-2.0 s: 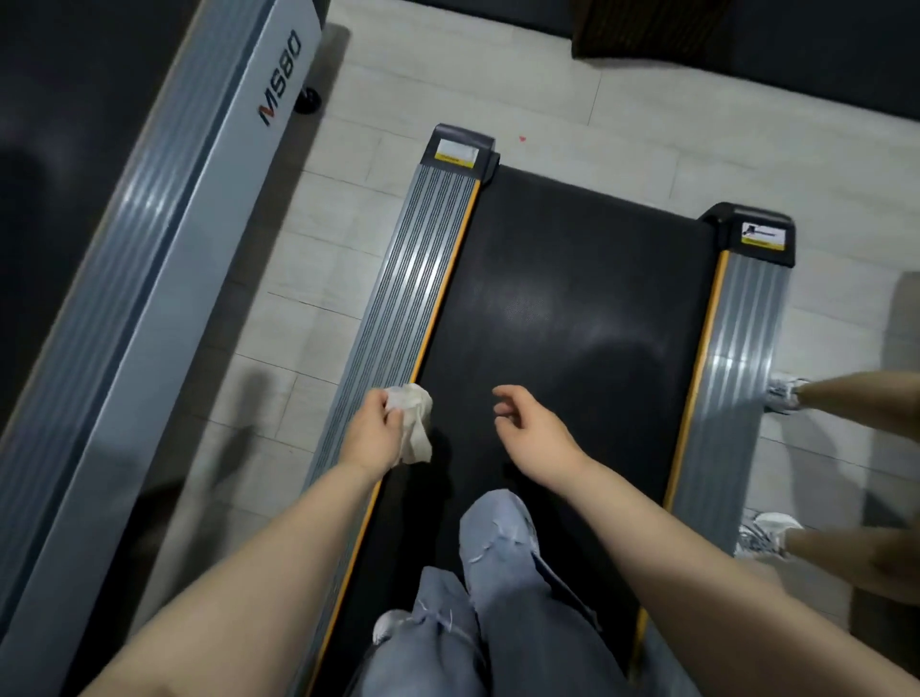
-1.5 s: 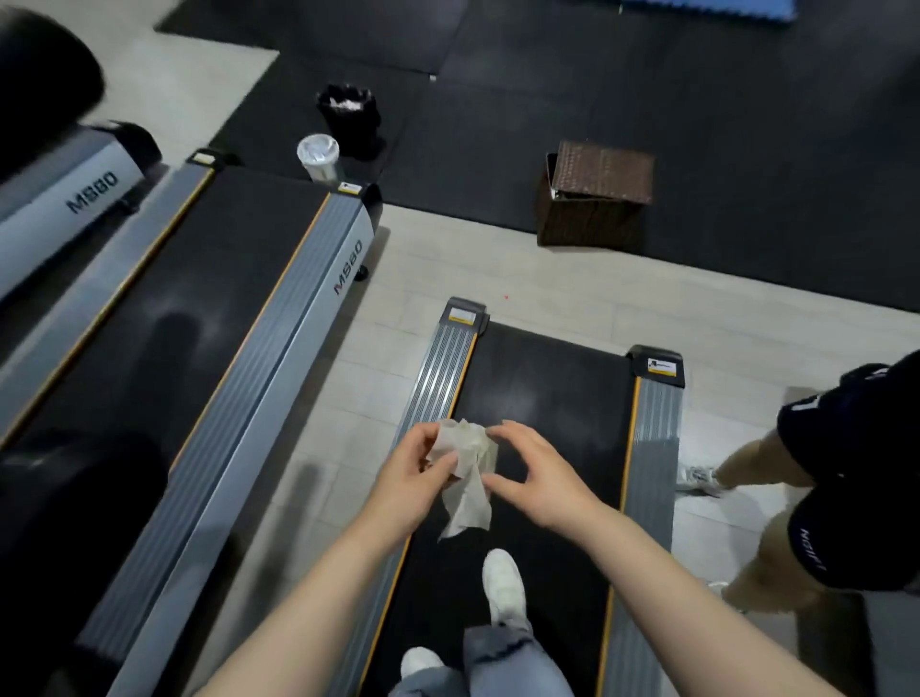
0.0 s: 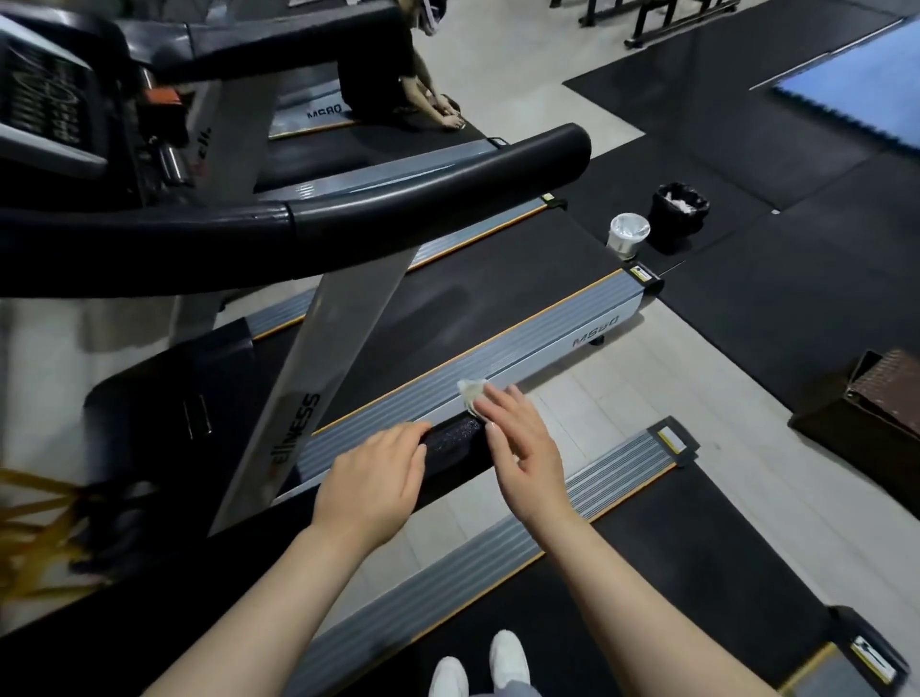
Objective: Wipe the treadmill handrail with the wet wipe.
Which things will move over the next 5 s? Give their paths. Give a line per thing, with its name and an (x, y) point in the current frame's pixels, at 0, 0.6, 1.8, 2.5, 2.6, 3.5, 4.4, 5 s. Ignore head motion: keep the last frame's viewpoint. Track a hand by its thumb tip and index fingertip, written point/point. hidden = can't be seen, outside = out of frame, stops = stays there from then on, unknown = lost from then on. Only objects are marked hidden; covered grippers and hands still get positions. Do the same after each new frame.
white wet wipe: (471, 395) (448, 418) (84, 650) (522, 435) (516, 450) outside (241, 598) (447, 487)
left hand: (420, 445)/(429, 423) (394, 435)/(419, 418) outside outside/(65, 610) outside/(66, 609) outside (81, 689)/(94, 602) (395, 493)/(386, 435)
right hand: (494, 422)/(477, 399) (473, 481)/(448, 433) (109, 696)/(111, 679) (517, 448)/(518, 458) (505, 455)/(502, 462) outside (262, 632)/(265, 630) (473, 491)/(469, 491)

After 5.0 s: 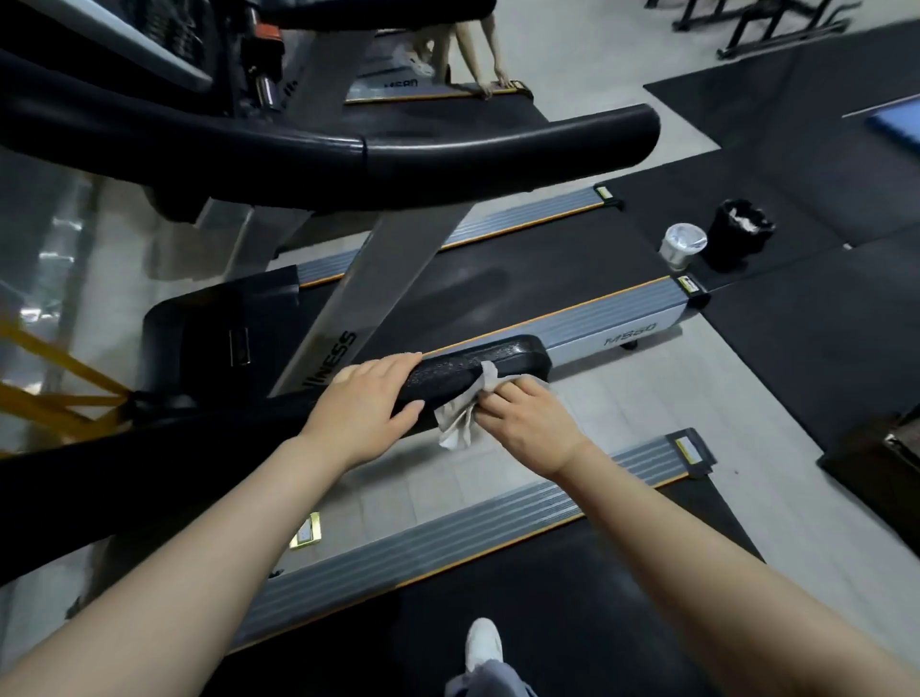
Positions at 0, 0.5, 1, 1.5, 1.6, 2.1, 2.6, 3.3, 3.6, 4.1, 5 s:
white wet wipe: (466, 407) (534, 344) (329, 382) (75, 428) (5, 446) outside (365, 371) (302, 384) (273, 391) (219, 402) hidden
left hand: (420, 395)/(419, 346) (450, 393)/(436, 361) (363, 366)/(381, 340) (8, 415)/(25, 383) outside outside (273, 372)/(269, 392) (409, 359)/(417, 349) (298, 427)/(287, 393) (280, 544)/(257, 495) (211, 388)/(212, 397)
right hand: (489, 414)/(484, 415) (535, 386)/(529, 374) (451, 332)/(483, 343) (43, 473)/(114, 433) outside/(51, 447) outside (360, 357)/(395, 381) (424, 353)/(445, 383) (303, 380)/(329, 407) (200, 401)/(256, 425) (209, 410)/(209, 440)

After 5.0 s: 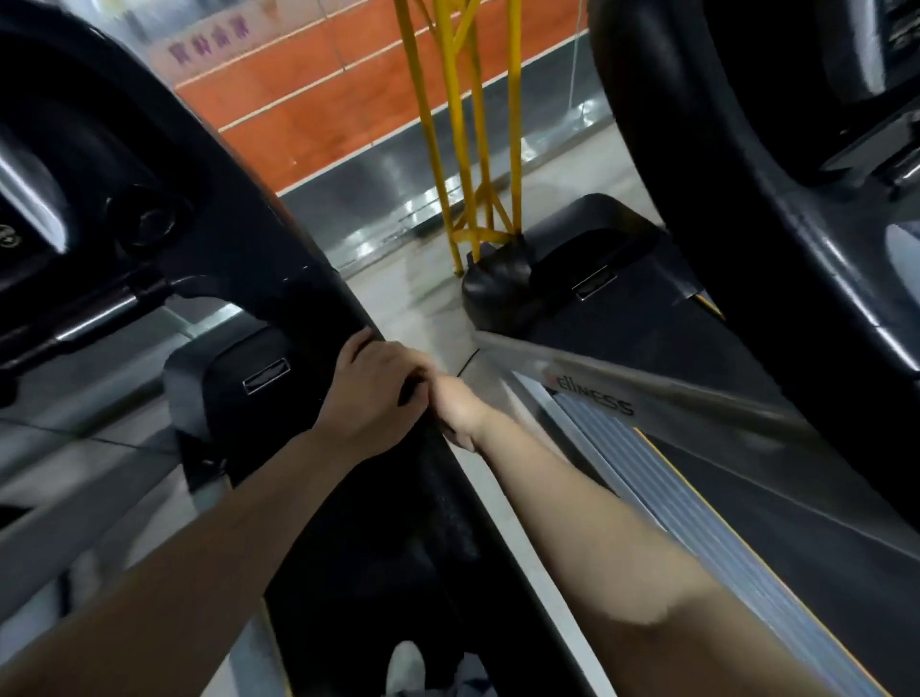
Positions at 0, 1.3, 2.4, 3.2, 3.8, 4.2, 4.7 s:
left hand: (420, 383)/(426, 377) (524, 695)/(532, 617) outside outside outside outside outside
right hand: (419, 379)/(403, 387) outside outside outside outside outside outside

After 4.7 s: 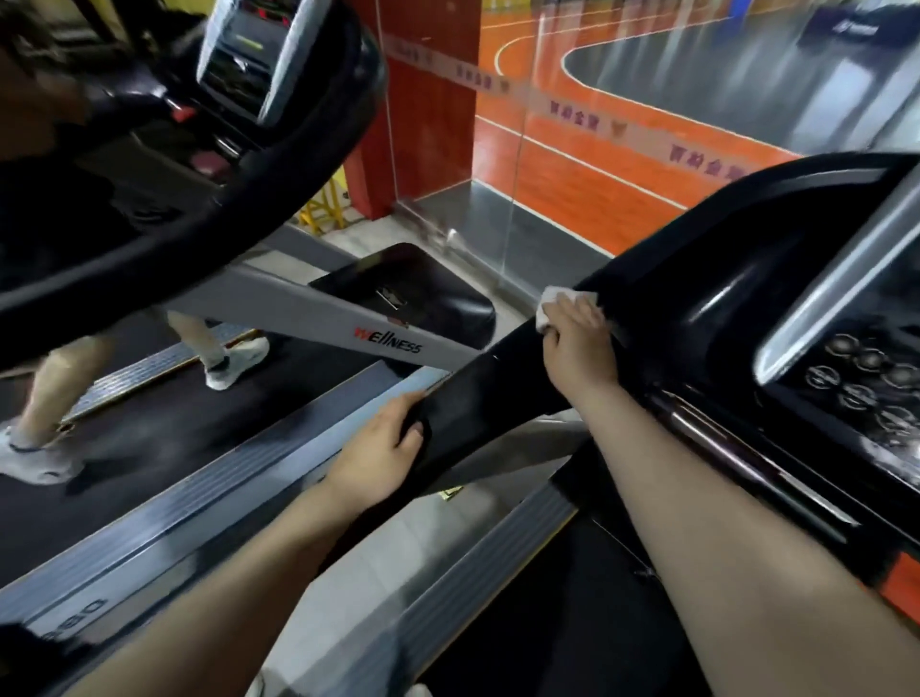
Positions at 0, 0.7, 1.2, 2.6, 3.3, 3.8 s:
white wet wipe: (561, 305) (421, 409) (405, 444) (161, 596) outside outside
left hand: (417, 423)/(423, 393) (373, 408)/(392, 396) (364, 428)/(375, 408) (3, 581)/(73, 517) outside outside
right hand: (558, 329)/(548, 315) (439, 428)/(415, 403) (430, 469)/(402, 447) (170, 653)/(158, 598) outside outside

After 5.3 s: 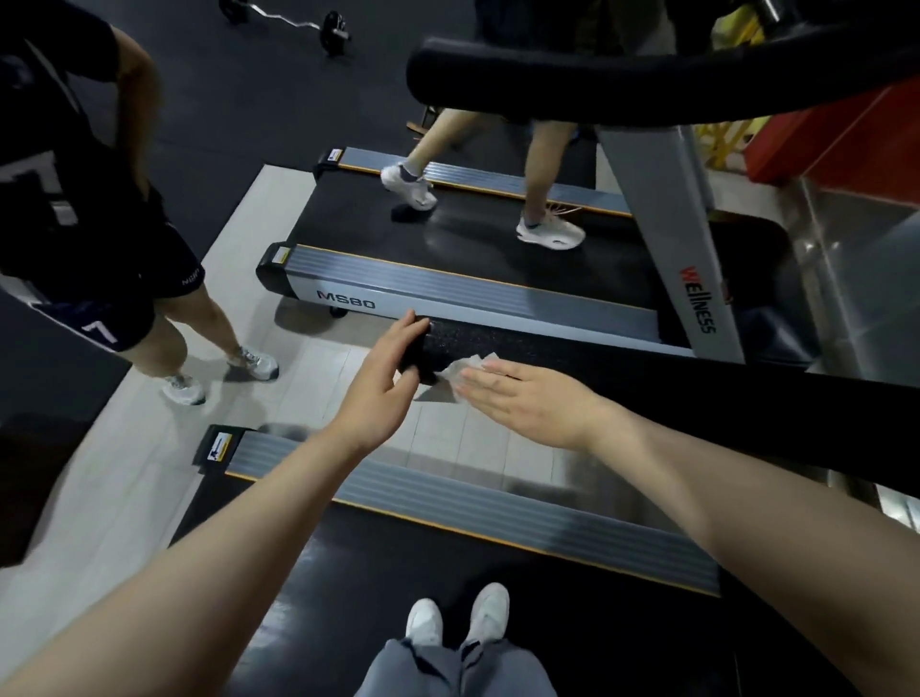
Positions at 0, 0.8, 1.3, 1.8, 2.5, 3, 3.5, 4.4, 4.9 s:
white wet wipe: (464, 372) (538, 402) (648, 409) (650, 442) (690, 433) (734, 414) (769, 410) (854, 462) (906, 453)
left hand: (410, 370)/(428, 323) (480, 383)/(510, 339) (588, 332)/(586, 331) (585, 341)/(574, 345) (601, 349)/(573, 349) stops
right hand: (502, 398)/(465, 377) (591, 422)/(578, 411) (688, 407)/(670, 408) (698, 414)/(684, 437) (711, 434)/(729, 429) (726, 425)/(757, 427) (768, 432)/(795, 424) (870, 487)/(878, 472) outside

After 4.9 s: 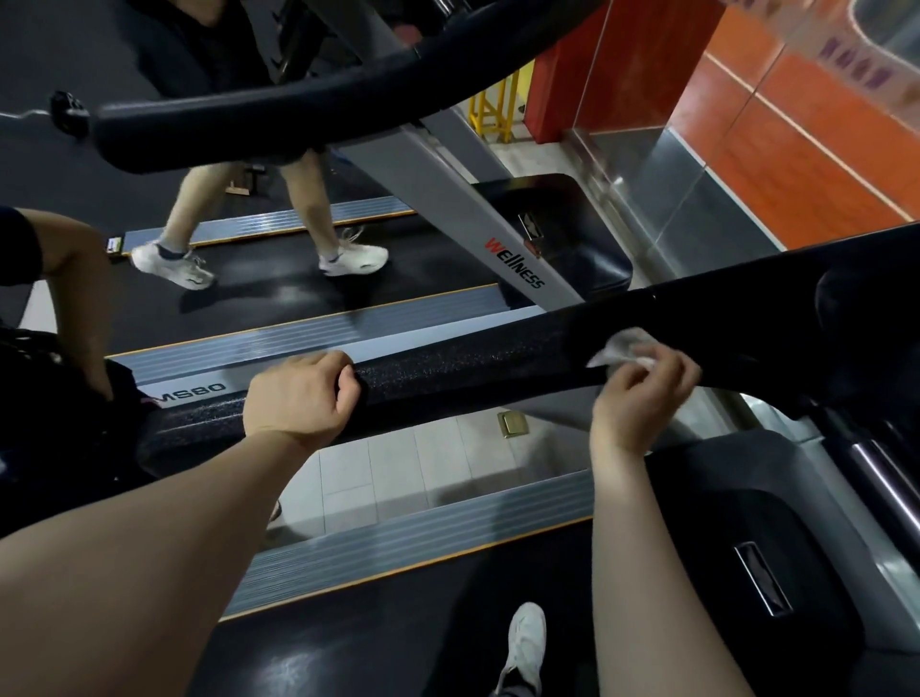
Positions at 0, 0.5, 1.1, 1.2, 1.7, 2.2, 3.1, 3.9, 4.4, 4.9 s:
white wet wipe: (624, 351) (626, 372) (666, 365) (652, 376) (741, 435) (845, 504) (876, 507) outside outside outside
left hand: (348, 370)/(338, 379) (348, 370)/(339, 381) (348, 371)/(337, 382) (347, 371)/(338, 382) (343, 369)/(334, 383) (348, 374)/(342, 368) (773, 483)/(789, 421) (860, 525)/(860, 459) (892, 577)/outside outside
right hand: (645, 370)/(639, 352) (654, 371)/(641, 363) (680, 369)/(671, 369) (663, 372)/(655, 369) (733, 419)/(719, 416) (881, 568)/(854, 539) (892, 535)/(894, 523) (907, 512)/(883, 518) outside outside

